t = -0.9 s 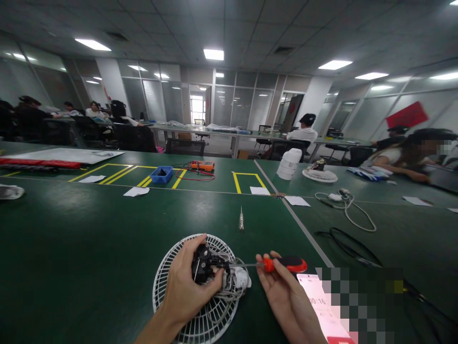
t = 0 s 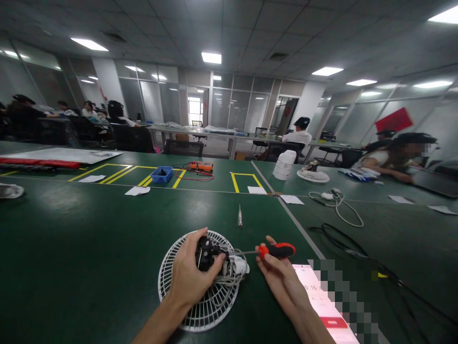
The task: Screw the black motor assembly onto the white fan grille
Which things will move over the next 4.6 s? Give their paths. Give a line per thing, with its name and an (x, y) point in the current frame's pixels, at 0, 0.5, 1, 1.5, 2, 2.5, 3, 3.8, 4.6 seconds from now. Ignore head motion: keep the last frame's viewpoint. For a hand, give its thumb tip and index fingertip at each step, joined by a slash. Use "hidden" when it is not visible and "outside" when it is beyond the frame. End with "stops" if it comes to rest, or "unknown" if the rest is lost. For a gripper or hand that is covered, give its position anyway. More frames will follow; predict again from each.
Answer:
left hand: (218, 252)/(207, 230) (217, 253)/(207, 232) (216, 255)/(208, 231) (214, 256)/(206, 231) (211, 255)/(210, 235) (211, 253)/(212, 232) (212, 254)/(211, 235) (213, 255)/(209, 233) (218, 255)/(197, 223)
right hand: (266, 251)/(269, 237) (267, 248)/(271, 240) (271, 247)/(271, 241) (275, 245)/(275, 240) (273, 245)/(277, 242) (275, 247)/(277, 243) (277, 244)/(277, 241) stops

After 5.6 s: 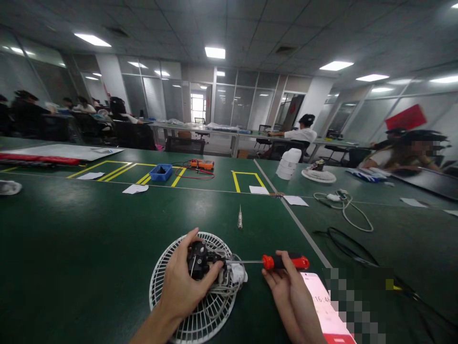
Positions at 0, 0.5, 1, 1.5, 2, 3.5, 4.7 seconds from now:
left hand: (215, 259)/(195, 229) (213, 261)/(198, 231) (213, 261)/(206, 234) (212, 261)/(210, 240) (212, 262)/(209, 241) (214, 261)/(206, 239) (213, 260)/(205, 239)
right hand: (282, 249)/(280, 251) (281, 251)/(280, 246) (279, 250)/(280, 246) (280, 249)/(281, 247) (281, 250)/(283, 247) (279, 252)/(281, 246) (279, 262)/(281, 245)

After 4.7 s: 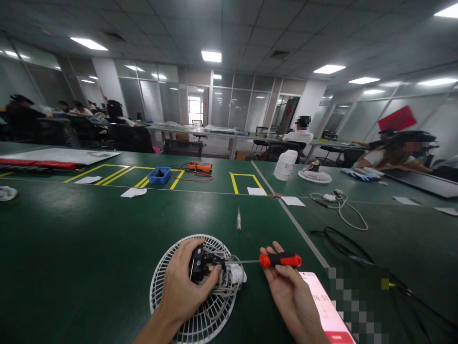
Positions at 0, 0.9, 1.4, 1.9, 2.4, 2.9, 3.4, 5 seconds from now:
red and black screwdriver: (269, 260) (268, 259) (270, 263) (266, 262) (265, 258) (267, 258) (265, 269) (272, 275)
right hand: (277, 262)/(278, 246) (275, 255)/(277, 245) (278, 259)/(279, 250) (277, 254)/(273, 254) (270, 255)/(273, 255) (271, 253)/(276, 255) (263, 256)/(259, 251) (269, 272)/(267, 252)

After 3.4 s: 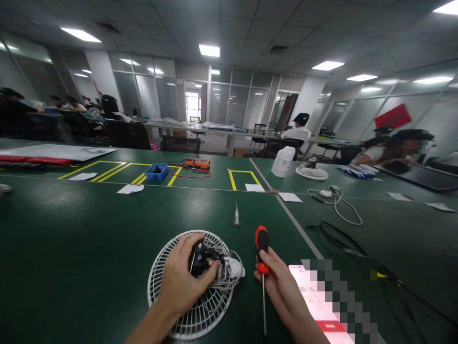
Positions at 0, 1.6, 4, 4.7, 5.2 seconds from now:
white fan grille with black motor assembly: (191, 282) hidden (61, 280) stops
red and black screwdriver: (263, 263) (273, 269) (271, 272) stops
right hand: (261, 250)/(257, 246) (266, 266)/(265, 246) (263, 266)/(262, 247) (262, 262)/(259, 245) (257, 260)/(252, 246)

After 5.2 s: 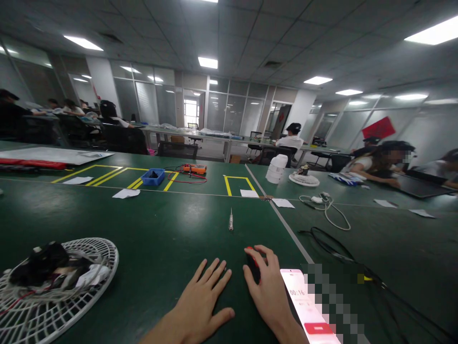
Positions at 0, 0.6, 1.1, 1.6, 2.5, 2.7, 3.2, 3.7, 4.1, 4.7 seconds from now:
white fan grille with black motor assembly: (56, 285) (56, 285) hidden hidden (207, 260) (207, 258) (207, 258) (205, 257) (199, 257) (198, 258)
left hand: (232, 312)/(233, 271) (139, 253)/(143, 242) unknown
right hand: (250, 263)/(245, 249) (245, 268)/(235, 259) (210, 295)/(211, 264) (212, 293)/(217, 259) (237, 291)/(220, 272) (236, 293)/(218, 283) (229, 299)/(213, 288) (241, 278)/(239, 255) (238, 282)/(226, 269) (226, 303)/(212, 299)

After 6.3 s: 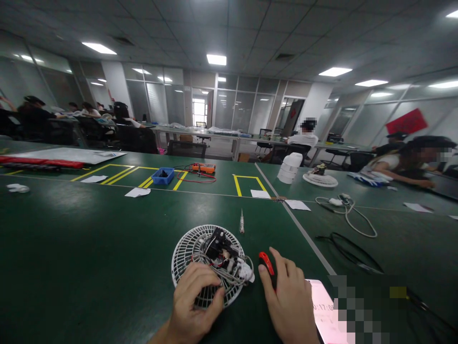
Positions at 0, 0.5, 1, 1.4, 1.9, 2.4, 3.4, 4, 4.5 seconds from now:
red and black screwdriver: (275, 282) (269, 285) (273, 269) (274, 266) (275, 265) (273, 265) (274, 269) (275, 267) (283, 267)
left hand: (217, 285)/(220, 286) (213, 282)/(219, 280) (214, 282)/(216, 281) (214, 281)/(216, 281) (215, 283)/(217, 283) (214, 282)/(217, 281) (215, 283)/(218, 282) (218, 283)/(207, 259) (218, 268)/(201, 235)
right hand: (264, 268)/(268, 253) (265, 273)/(268, 251) (281, 262)/(283, 246) (282, 261)/(289, 252) (282, 260)/(289, 250) (282, 263)/(288, 248) (277, 262)/(286, 258) (283, 265)/(288, 260) (290, 265)/(300, 269)

